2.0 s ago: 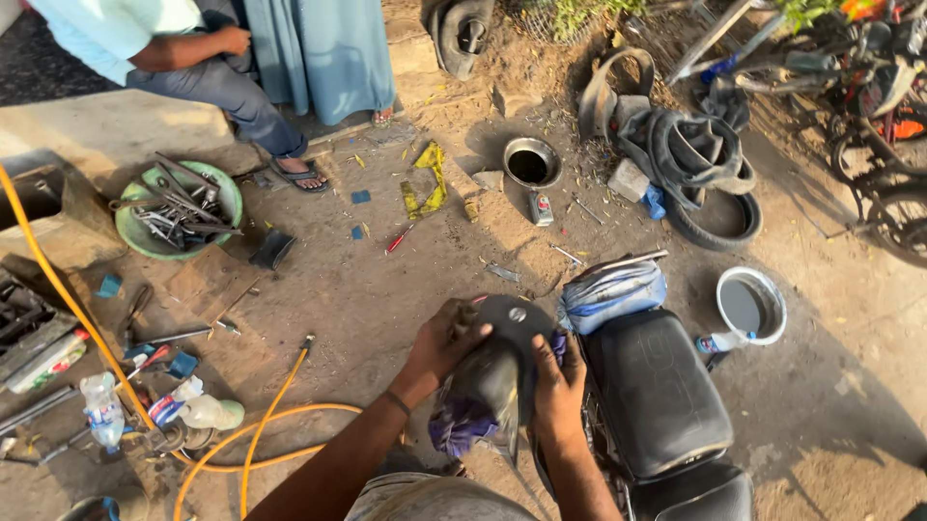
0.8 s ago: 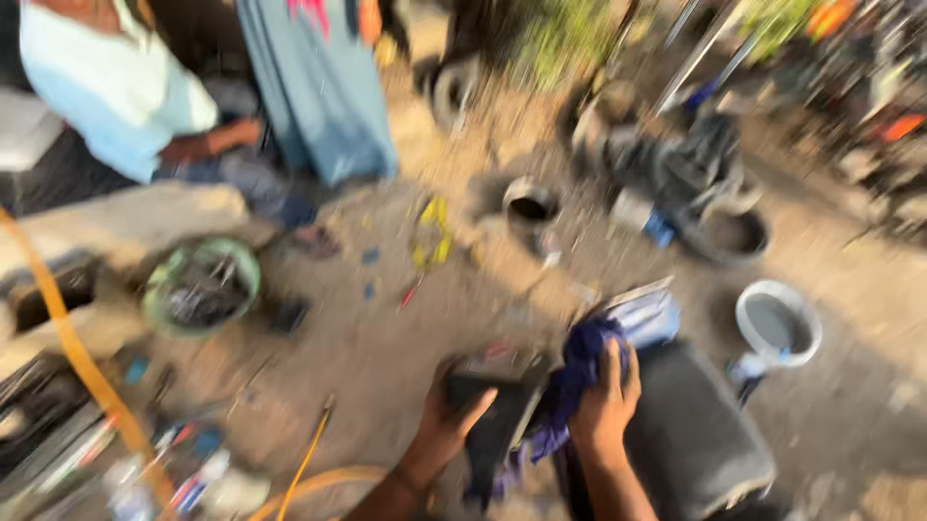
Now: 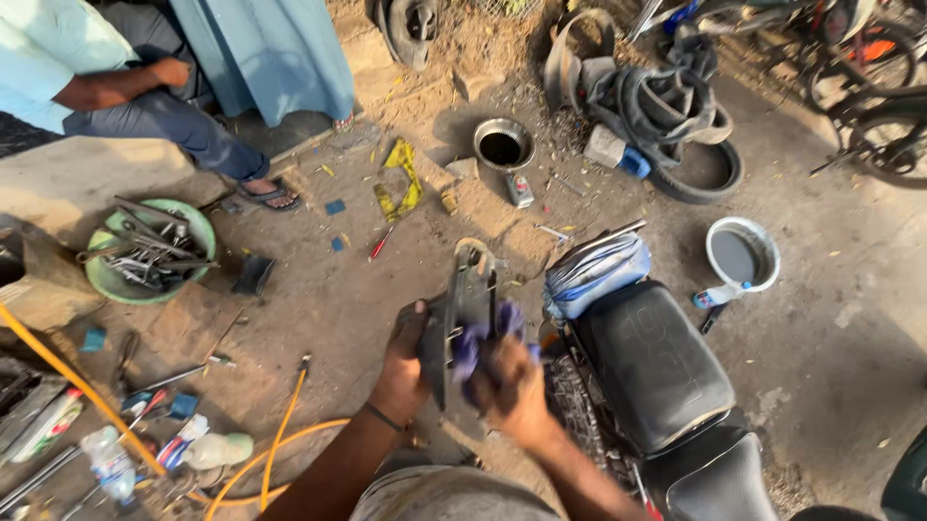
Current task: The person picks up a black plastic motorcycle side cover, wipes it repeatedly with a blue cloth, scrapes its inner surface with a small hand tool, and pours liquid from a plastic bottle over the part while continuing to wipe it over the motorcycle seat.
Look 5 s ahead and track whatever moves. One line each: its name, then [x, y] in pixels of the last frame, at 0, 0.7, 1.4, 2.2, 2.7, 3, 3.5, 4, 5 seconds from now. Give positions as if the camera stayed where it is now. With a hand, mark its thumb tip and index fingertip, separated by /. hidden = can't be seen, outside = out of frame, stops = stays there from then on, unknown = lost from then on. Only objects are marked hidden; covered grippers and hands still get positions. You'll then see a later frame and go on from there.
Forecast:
black plastic motorcycle side cover: [461, 321] [423, 294] [396, 324] [484, 328] [473, 319] [430, 279] [395, 262] [396, 185] [581, 118]
dark blue-purple cloth: [490, 347] [494, 307] [618, 324] [729, 379] [736, 369] [723, 392] stops
left hand: [424, 314]/[450, 312] [365, 304]/[415, 292] [351, 332]/[385, 320] [434, 321]/[469, 318] [429, 313]/[459, 314] [387, 274]/[408, 275] [399, 265]/[393, 221] [402, 185]/[398, 140] [537, 125]/[545, 132]
right hand: [479, 364]/[479, 345] [517, 288]/[517, 263] [714, 313]/[727, 303] [731, 376]/[751, 396] [661, 372]/[676, 378] [660, 348]/[673, 350] [416, 277]/[429, 236] [402, 219]/[401, 186] [575, 113]/[606, 124]

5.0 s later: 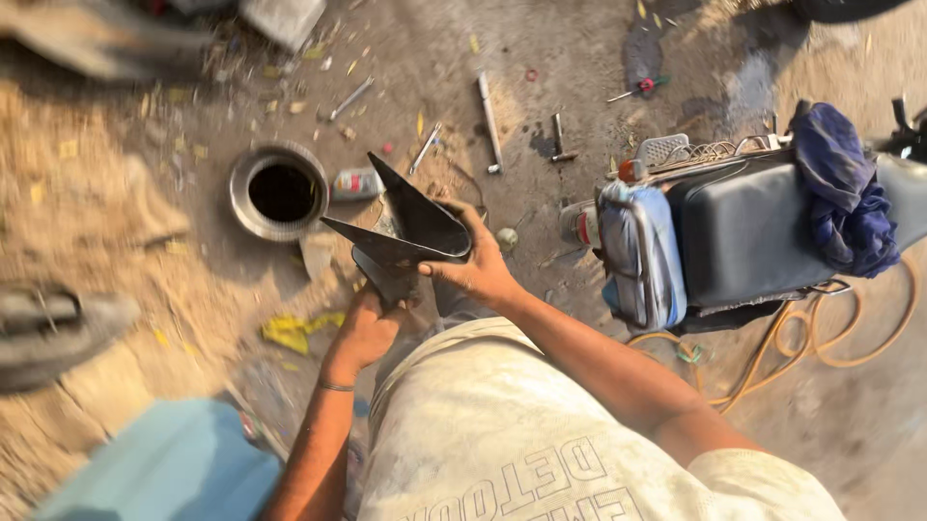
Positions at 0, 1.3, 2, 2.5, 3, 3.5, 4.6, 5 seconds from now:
black plastic motorcycle side cover: [401, 232] outside outside outside outside [854, 42] outside outside
screwdriver with green and red handle: [636, 91] [636, 91] [625, 103] [617, 111] outside [696, 71] hidden outside
left hand: [403, 305]/[412, 289] outside outside outside outside [899, 39]/[877, 58] outside outside
right hand: [419, 268]/[433, 201] outside unknown

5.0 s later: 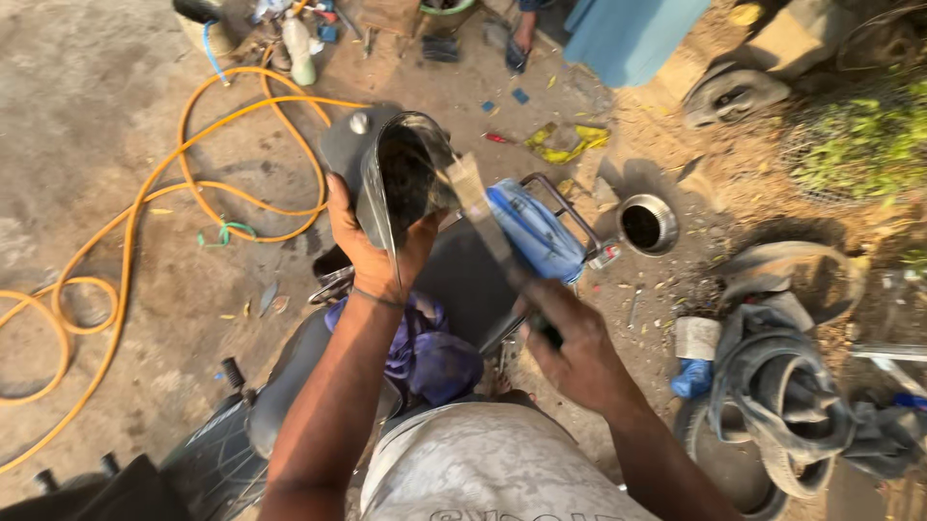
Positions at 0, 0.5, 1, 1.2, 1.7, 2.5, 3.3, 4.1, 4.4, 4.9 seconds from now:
black plastic motorcycle side cover: [388, 174] [404, 162] [444, 190] [487, 221] [553, 257] [737, 307] [716, 283] [793, 323] [762, 294] [782, 310]
screwdriver with green and red handle: [504, 268] [488, 252] [520, 261] [571, 309] [618, 408] [771, 462] [812, 436] [788, 439] [804, 434] [787, 433]
left hand: [328, 179]/[407, 135] [362, 183]/[429, 128] [414, 203]/[466, 162] [467, 244]/[509, 195] [526, 259]/[546, 230] [712, 294]/[760, 280] [688, 253]/[705, 262] [787, 313]/[820, 315] [748, 286]/[763, 274] [763, 296]/[812, 290]
right hand: [520, 319]/[516, 274] [493, 297]/[483, 253] [527, 306]/[516, 273] [570, 342]/[562, 309] [622, 447]/[613, 408] [710, 473]/[723, 440] [757, 462]/[770, 432] [742, 490]/[763, 456] [728, 453]/[754, 424] [728, 465]/[752, 436]

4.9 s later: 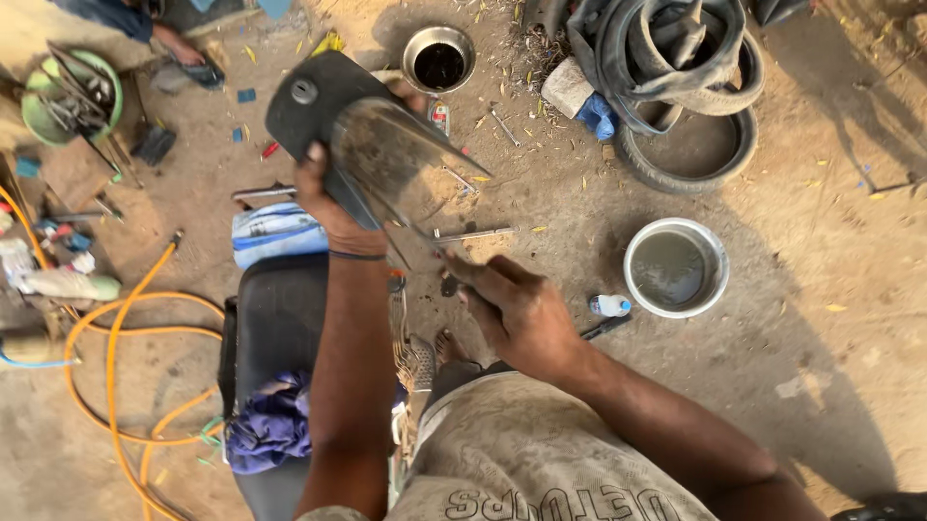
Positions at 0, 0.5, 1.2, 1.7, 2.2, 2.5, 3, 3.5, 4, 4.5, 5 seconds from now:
black plastic motorcycle side cover: [359, 133] [337, 140] [362, 142] [379, 147] [350, 139] [361, 133] [369, 134] [356, 131] [375, 133] [358, 131] [373, 126]
screwdriver with green and red handle: [432, 243] [421, 244] [457, 216] [481, 223] [455, 258] [453, 263] [451, 251] [443, 249] [447, 245] [470, 204] [474, 218]
left hand: [315, 155]/[364, 83] [293, 169]/[337, 78] [311, 155]/[369, 92] [332, 154]/[388, 97] [311, 153]/[386, 99] [318, 146]/[391, 86] [302, 136]/[381, 83] [284, 137]/[364, 79] [294, 140]/[373, 79] [305, 145]/[370, 78] [304, 138]/[381, 73]
right hand: [467, 290]/[451, 254] [441, 284]/[430, 244] [484, 270]/[469, 235] [512, 262]/[494, 237] [486, 287]/[473, 267] [480, 285]/[471, 259] [484, 297]/[472, 268] [505, 298]/[483, 275] [489, 304]/[475, 273] [494, 239]/[481, 209] [509, 252]/[486, 220]

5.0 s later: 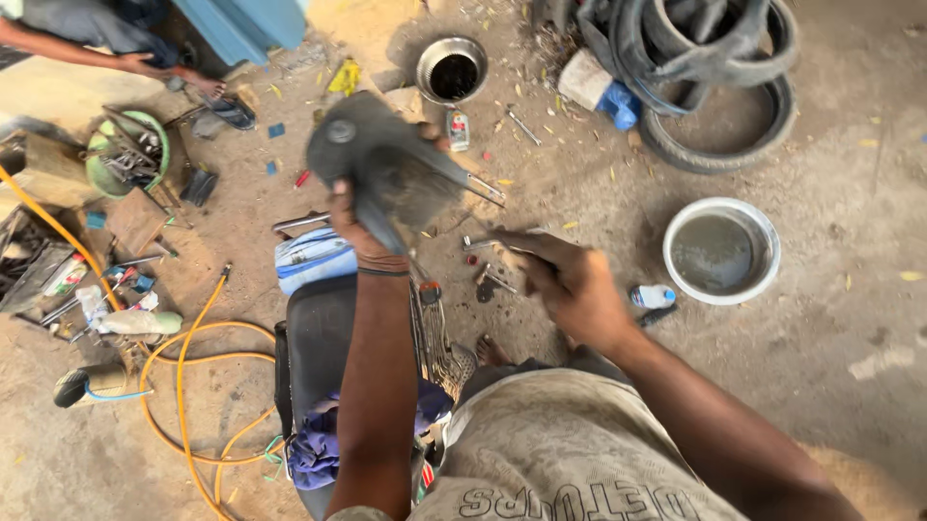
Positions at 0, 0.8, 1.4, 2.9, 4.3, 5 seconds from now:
black plastic motorcycle side cover: [384, 162] [391, 171] [374, 176] [369, 181] [510, 198] [383, 392]
screwdriver with green and red handle: [485, 234] [488, 230] [472, 270] [460, 273] [585, 237] [448, 364]
left hand: [324, 182]/[386, 113] [336, 179]/[408, 132] [337, 180]/[394, 127] [310, 189]/[373, 135] [535, 224]/[477, 170] [372, 399]/[349, 393]
right hand: [521, 262]/[497, 235] [517, 271]/[503, 250] [504, 295]/[486, 271] [503, 308]/[487, 290] [583, 274]/[583, 269] [460, 350]/[455, 341]

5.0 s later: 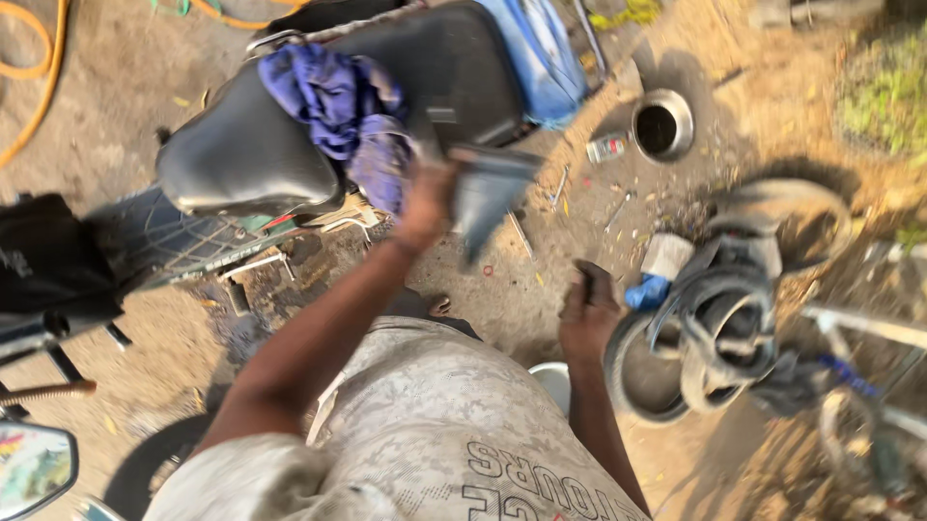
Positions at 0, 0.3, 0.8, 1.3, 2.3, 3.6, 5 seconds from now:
black plastic motorcycle side cover: [478, 185] [283, 177] [385, 236] [405, 229] [490, 150] [473, 226] [514, 102]
screwdriver with green and red handle: [587, 275] [368, 92] [371, 151] [424, 161] hidden hidden hidden
left hand: [467, 175]/[463, 140] [253, 164]/[264, 158] [344, 231]/[348, 215] [354, 246]/[377, 205] [473, 114]/[492, 99] [497, 192]/[467, 205] [500, 73]/[518, 70]
right hand: [574, 273]/[576, 263] [414, 153]/[409, 120] [411, 159]/[391, 131] [587, 282]/[575, 271] [582, 305]/[576, 312] unknown

